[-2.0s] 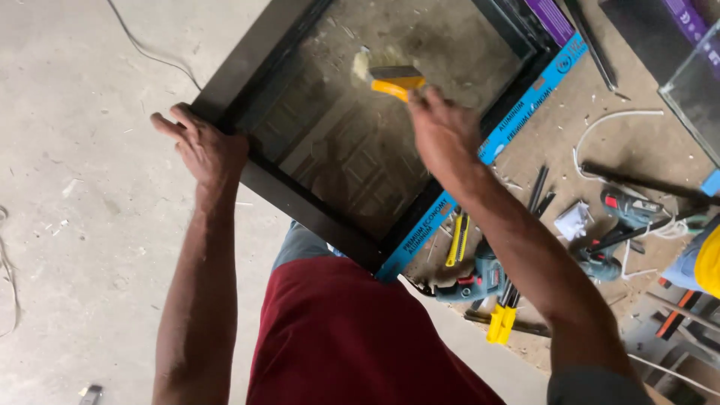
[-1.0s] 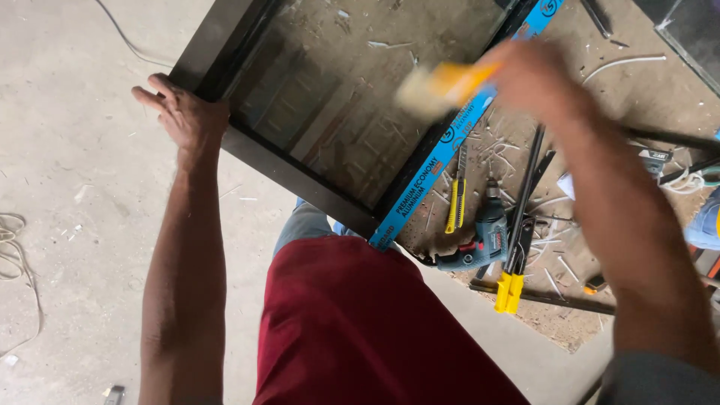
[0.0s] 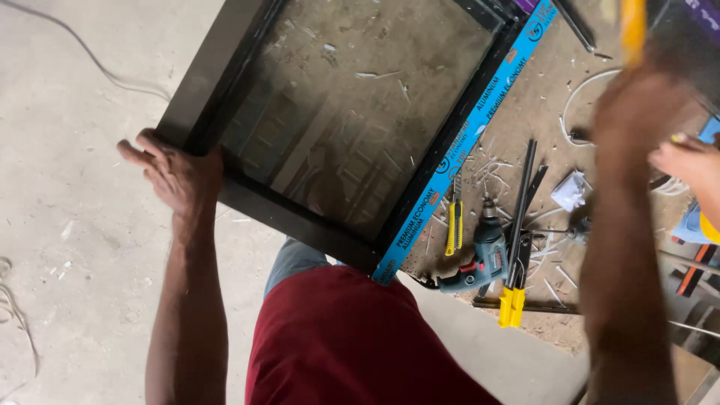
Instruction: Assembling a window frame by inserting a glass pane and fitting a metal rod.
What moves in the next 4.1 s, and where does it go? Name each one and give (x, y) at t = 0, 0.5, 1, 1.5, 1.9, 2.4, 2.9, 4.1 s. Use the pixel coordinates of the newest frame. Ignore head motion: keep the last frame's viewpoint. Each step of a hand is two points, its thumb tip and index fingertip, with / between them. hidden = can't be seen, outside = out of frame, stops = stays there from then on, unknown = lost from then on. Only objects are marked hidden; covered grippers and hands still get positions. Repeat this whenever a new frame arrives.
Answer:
yellow-handled paintbrush: (633, 28) (524, 121) (519, 128) stops
aluminium window frame with glass pane: (354, 101) (373, 91) (362, 94) (364, 85) (366, 86) (374, 84) (364, 93) (371, 75)
left hand: (216, 138)/(150, 136) (290, 112)/(245, 75) (369, 107)/(339, 46) (377, 108)/(342, 49) (377, 112)/(345, 51) (360, 82)/(335, 20) (411, 0)/outside outside
right hand: (627, 70)/(640, 40) (499, 139)/(511, 125) (479, 81)/(486, 88) (427, 56)/(462, 30) (430, 57)/(466, 42) (437, 90)/(473, 66) (438, 143)/(487, 138) (483, 86)/(460, 85)

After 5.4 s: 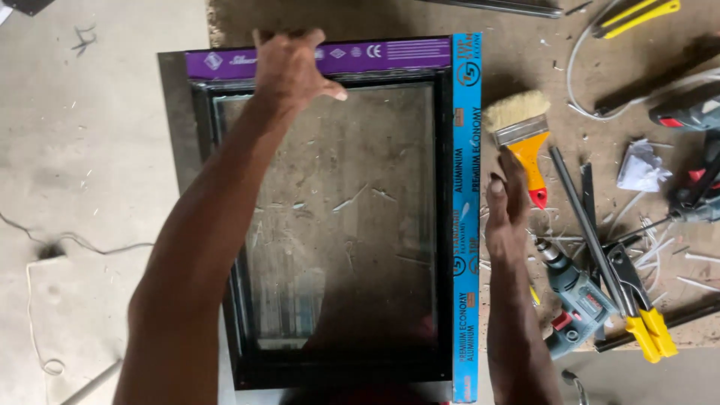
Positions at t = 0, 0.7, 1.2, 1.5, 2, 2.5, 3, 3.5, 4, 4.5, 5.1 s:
aluminium window frame with glass pane: (338, 214) (356, 201) (363, 204) (359, 207) (333, 204) (326, 222) (342, 232) (341, 245) stops
short black metal rod: (589, 228) (589, 228) (589, 228) (589, 228) (589, 228) (589, 228) (577, 217) (578, 231) (538, 278) (581, 250) (500, 338)
left hand: (344, 99)/(321, 43) (312, 190)/(253, 159) (318, 185)/(265, 155) (323, 185)/(266, 155) (353, 219)/(322, 183) (415, 364)/(424, 337) (492, 385)/(495, 368) (624, 355)/(617, 317) (555, 255)/(612, 253) (622, 368)/(629, 371) outside
right hand: (492, 187)/(507, 154) (342, 233)/(372, 195) (343, 228)/(378, 188) (344, 229)/(379, 189) (371, 241)/(387, 211) (595, 301)/(600, 291) (607, 275)/(616, 272) (647, 348)/(646, 326) (566, 401)/(578, 388) (580, 369)/(582, 366) outside

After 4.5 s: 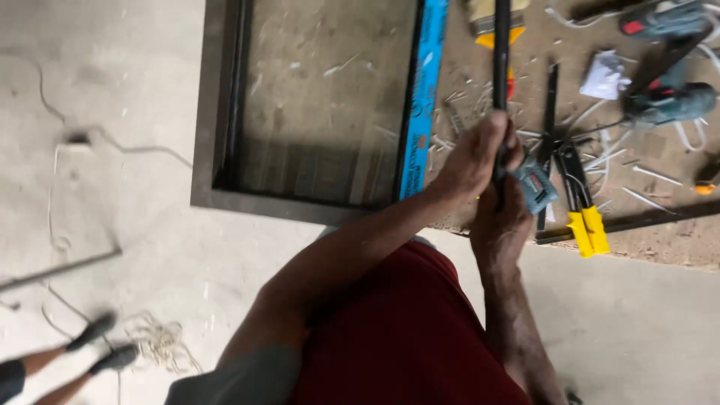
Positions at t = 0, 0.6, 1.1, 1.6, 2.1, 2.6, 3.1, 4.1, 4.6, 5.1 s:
short black metal rod: (501, 79) (410, 115) (357, 145) (307, 172) (295, 168) (294, 201) (311, 209) (311, 204) (319, 205) (312, 202)
left hand: (492, 113)/(508, 143) (345, 58)/(391, 76) (377, 173)/(375, 188) (318, 180)/(330, 178) (297, 168)/(303, 162) (310, 196)/(306, 180) (314, 199)/(314, 190) (302, 196)/(294, 205) (314, 197)/(302, 207) (308, 187)/(297, 203)
right hand: (487, 188)/(491, 190) (448, 219)/(436, 215) (428, 209)/(429, 204) (367, 205)/(369, 193) (363, 196)/(368, 190) (354, 205)/(352, 196) (355, 207)/(364, 199) (365, 205)/(374, 218) (380, 213)/(378, 215) (379, 216)/(374, 215)

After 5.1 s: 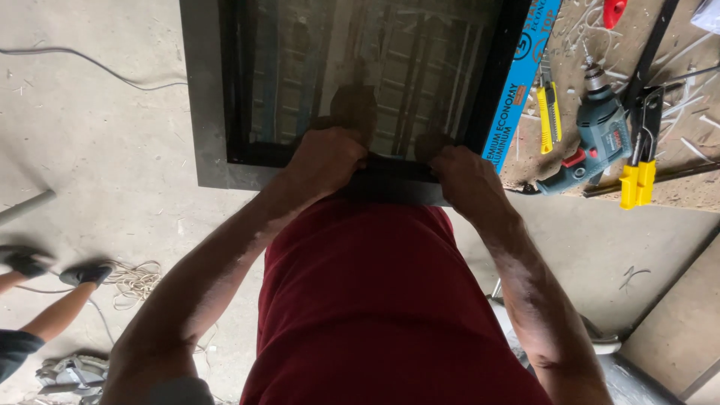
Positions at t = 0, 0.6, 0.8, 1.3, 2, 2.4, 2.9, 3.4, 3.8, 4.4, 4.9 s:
aluminium window frame with glass pane: (366, 34) (366, 34) (366, 34) (366, 34) outside outside (386, 1) outside outside stops
short black metal rod: (366, 163) (366, 160) (363, 128) (558, 74) (530, 26) stops
long black metal rod: (675, 174) (675, 174) (675, 174) (675, 174) (685, 167) (682, 167) (690, 182) outside outside outside outside
left hand: (365, 146)/(350, 167) (374, 153)/(360, 155) (390, 135)/(384, 127) (473, 161)/(490, 126) (508, 189)/(519, 166) (511, 197)/(519, 174) (504, 188)/(512, 169) (494, 183)/(498, 163) (610, 215)/(621, 198) outside outside
right hand: (447, 178)/(436, 174) (441, 174)/(432, 165) (442, 153)/(442, 141) (548, 159)/(563, 145) (661, 165)/(657, 180) (653, 167)/(647, 173) (693, 187)/(700, 183) outside outside outside/(674, 214) outside/(696, 152)

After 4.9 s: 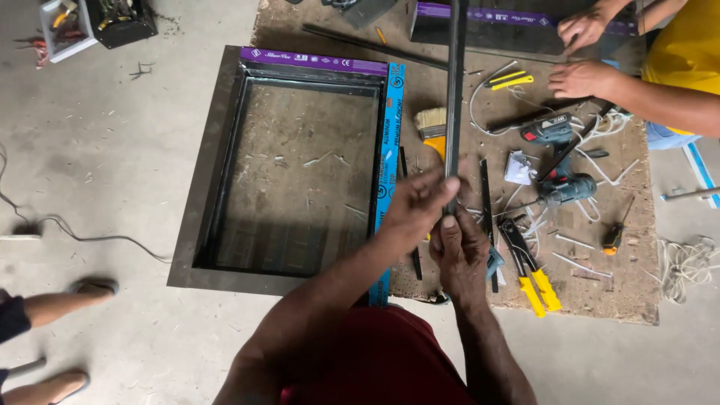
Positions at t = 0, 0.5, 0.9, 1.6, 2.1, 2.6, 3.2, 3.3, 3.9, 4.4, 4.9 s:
long black metal rod: (454, 96) (495, 125) (496, 154) (359, 260) (329, 303) (417, 329) (503, 323) (503, 314) (506, 287) (573, 307) (629, 253)
left hand: (459, 159)/(467, 155) (473, 165)/(487, 149) (470, 175)/(487, 165) (391, 273)/(398, 250) (366, 286)/(383, 270) (397, 273)/(420, 257) (465, 319)/(489, 312) (466, 340)/(488, 335) (468, 320)/(478, 327) (494, 355)/(509, 364) (493, 369)/(509, 387)
right hand: (447, 218)/(433, 204) (448, 242)/(432, 237) (444, 263)/(432, 261) (389, 312)/(395, 312) (390, 314)/(389, 331) (457, 297)/(453, 298) (497, 210)/(468, 211) (514, 193)/(484, 192) (525, 243)/(489, 247) (604, 252)/(553, 232) (717, 192)/(677, 184)

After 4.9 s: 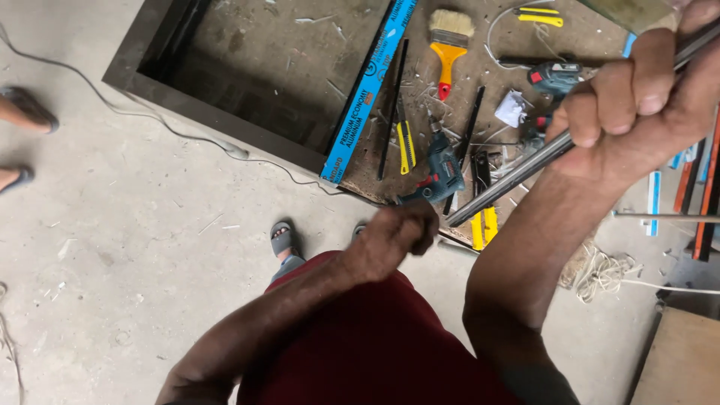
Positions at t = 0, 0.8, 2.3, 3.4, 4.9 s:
long black metal rod: (602, 118) (618, 131) (587, 109) (590, 128) (588, 169)
left hand: (423, 220)/(432, 242) (460, 225)/(472, 246) (474, 209)/(477, 232) (456, 233)/(466, 255) (468, 243)/(465, 266)
right hand: outside/(695, 11) outside/(715, 30) (648, 88)/(598, 68) (668, 90)/(621, 74) (691, 124)/(657, 102)

